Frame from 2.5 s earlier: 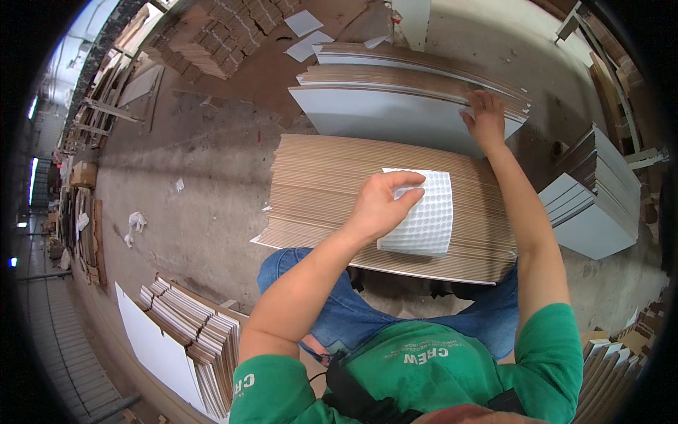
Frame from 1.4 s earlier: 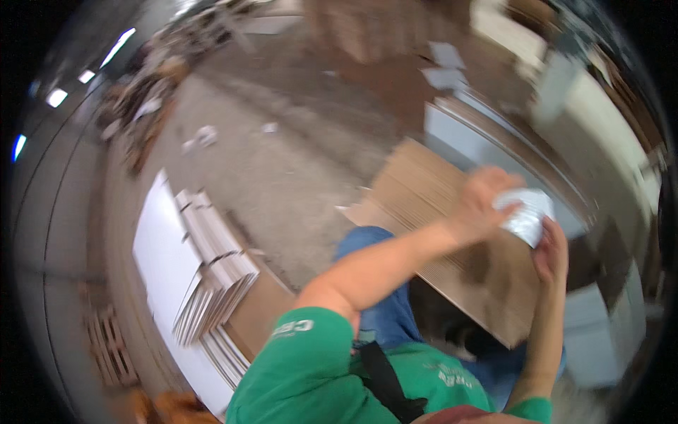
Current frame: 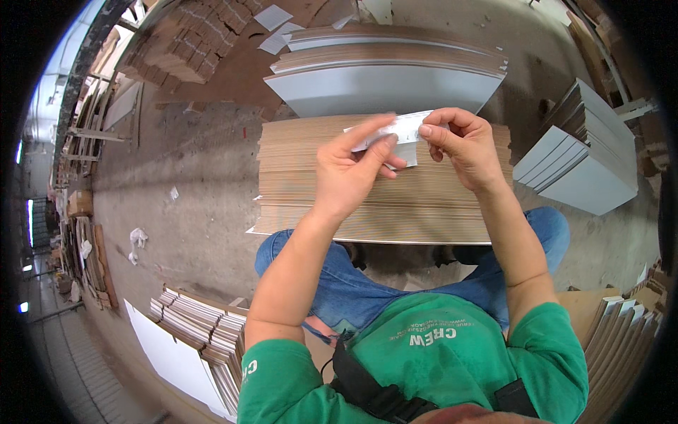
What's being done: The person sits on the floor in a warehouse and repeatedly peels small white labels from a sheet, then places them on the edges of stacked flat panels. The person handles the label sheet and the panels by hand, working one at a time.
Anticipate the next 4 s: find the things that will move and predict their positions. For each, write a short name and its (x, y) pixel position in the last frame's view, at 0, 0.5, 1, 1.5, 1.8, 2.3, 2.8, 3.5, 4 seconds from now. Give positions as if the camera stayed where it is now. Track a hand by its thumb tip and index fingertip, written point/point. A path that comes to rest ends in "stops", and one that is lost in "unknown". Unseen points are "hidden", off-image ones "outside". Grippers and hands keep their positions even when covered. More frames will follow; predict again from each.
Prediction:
white label sheet: (400, 135) (405, 135) (410, 135) (410, 130) (407, 171) (408, 170) (398, 125) (394, 133) (393, 142)
left hand: (395, 145)/(390, 120) (401, 148)/(398, 127) (400, 149)/(395, 128) (400, 148)/(399, 136) (396, 144)/(396, 138) (389, 145)/(388, 129) (410, 161)/(392, 117) (404, 162)/(389, 125) (395, 150)/(384, 123)
right hand: (427, 133)/(426, 123) (424, 146)/(425, 128) (422, 145)/(424, 123) (423, 143)/(423, 133) (432, 139)/(431, 135) (447, 133)/(444, 133) (421, 163)/(428, 89) (421, 171)/(412, 102) (419, 163)/(416, 153)

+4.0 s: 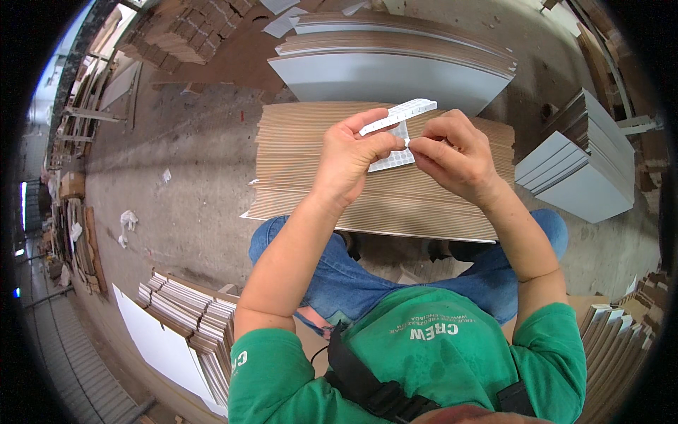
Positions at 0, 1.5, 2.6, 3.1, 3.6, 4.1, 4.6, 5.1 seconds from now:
white label sheet: (396, 131) (380, 112) (401, 126) (407, 127) (377, 106) (370, 103) (388, 107) (234, 82)
left hand: (398, 139)/(388, 113) (375, 112)/(371, 93) (403, 143)/(406, 123) (390, 129)/(398, 129) (393, 137)/(396, 116) (391, 145)/(403, 124) (383, 133)/(405, 123) (227, 64)/(198, 64)
right hand: (422, 155)/(420, 144) (457, 77)/(458, 74) (425, 144)/(426, 133) (424, 146)/(426, 134) (409, 133)/(402, 111) (406, 142)/(396, 131) (408, 150)/(404, 142) (457, 78)/(451, 79)

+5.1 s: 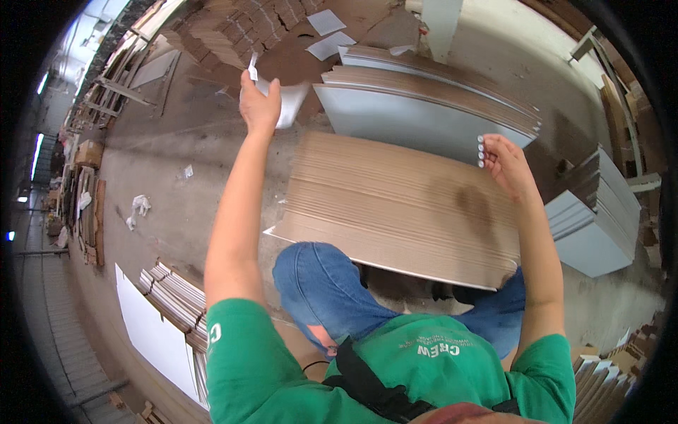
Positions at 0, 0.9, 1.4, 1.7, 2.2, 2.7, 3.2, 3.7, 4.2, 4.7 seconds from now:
white label sheet: (284, 102) (313, 111) stops
row of small round white labels: (481, 152) (488, 141) (496, 142) (496, 145) (495, 148) (494, 152) (502, 162) (503, 153) (503, 145) (507, 146)
left hand: (280, 83)/(251, 75) (317, 93)/(310, 87) (321, 102)/(308, 86) (327, 92)/(310, 90) (325, 88)/(312, 86) (324, 91)/(308, 91) (319, 101)/(310, 88) (325, 87)/(309, 86) (318, 118)/(313, 83) (322, 86)/(307, 87)
right hand: (489, 140)/(483, 140) (493, 131)/(490, 132) (497, 132)/(496, 133) (488, 140)/(491, 141) (504, 138)/(508, 139) (490, 137)/(496, 128) (492, 139)/(496, 132) (497, 137)/(511, 127) (503, 135)/(507, 130) (495, 133)/(505, 130)

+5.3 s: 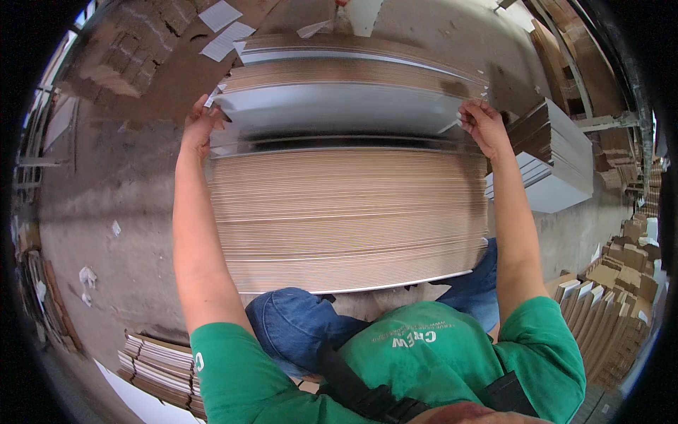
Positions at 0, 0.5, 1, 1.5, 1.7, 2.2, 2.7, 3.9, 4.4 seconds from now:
white label sheet: (219, 132) (223, 134) (218, 134) (226, 128) (225, 123) (219, 132) (376, 91) (407, 174) (408, 166)
left hand: (217, 109)/(209, 98) (222, 99)/(205, 105) (216, 110)/(204, 100) (222, 93)/(211, 98) (223, 95)/(211, 93) (218, 113)/(200, 103) (375, 172)/(359, 152) (425, 193)/(427, 171) (411, 190)/(415, 168)
right hand: (458, 105)/(462, 108) (442, 101)/(454, 100) (457, 106)/(467, 101) (453, 103)/(462, 97) (463, 107)/(471, 96) (441, 125)/(451, 109) (445, 123)/(425, 120) (453, 195)/(444, 182) (440, 199)/(441, 191)

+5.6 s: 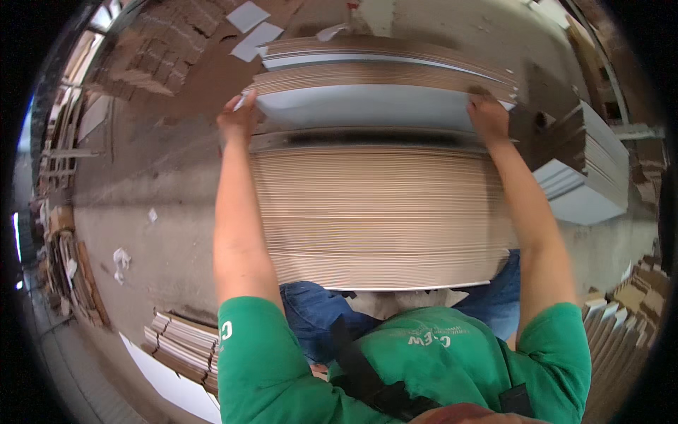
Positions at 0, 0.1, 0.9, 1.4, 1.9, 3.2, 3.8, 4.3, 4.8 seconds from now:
white label sheet: (245, 106) (249, 103) (247, 103) (244, 103) (245, 104) (249, 97) (248, 106) (237, 111) (425, 207)
left hand: (259, 92)/(247, 94) (261, 93)/(249, 96) (255, 97)/(246, 95) (257, 90)/(246, 96) (258, 99)/(247, 92) (259, 86)/(247, 91) (257, 99)/(245, 87) (275, 116)/(260, 99) (445, 255)/(449, 232)
right hand: (476, 106)/(478, 102) (479, 104)/(481, 103) (497, 100)/(497, 98) (473, 100)/(483, 101) (500, 109)/(507, 110) (476, 99)/(484, 97) (481, 113)/(487, 102) (471, 135)/(469, 134) (507, 169)/(471, 182)

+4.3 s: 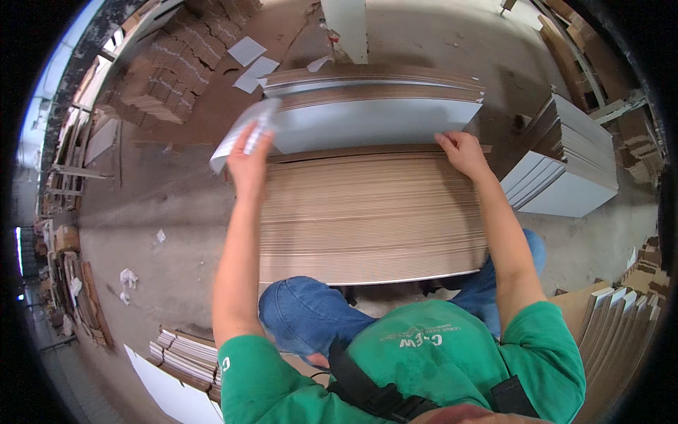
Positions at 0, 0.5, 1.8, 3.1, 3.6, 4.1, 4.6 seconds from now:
white label sheet: (243, 132) (389, 186) (365, 206) (451, 195) (504, 153) (514, 156) (552, 119)
left hand: (273, 135)/(260, 123) (411, 221)/(414, 204) (364, 176)/(389, 186) (415, 253)/(410, 256) (253, 122)/(254, 127) (259, 125)/(257, 126) (281, 146)/(273, 143)
right hand: (437, 136)/(438, 137) (454, 146)/(425, 161) (431, 105)/(435, 104) (489, 169)/(487, 150) (536, 155)/(531, 146) (551, 159)/(550, 152) (561, 137)/(561, 125)

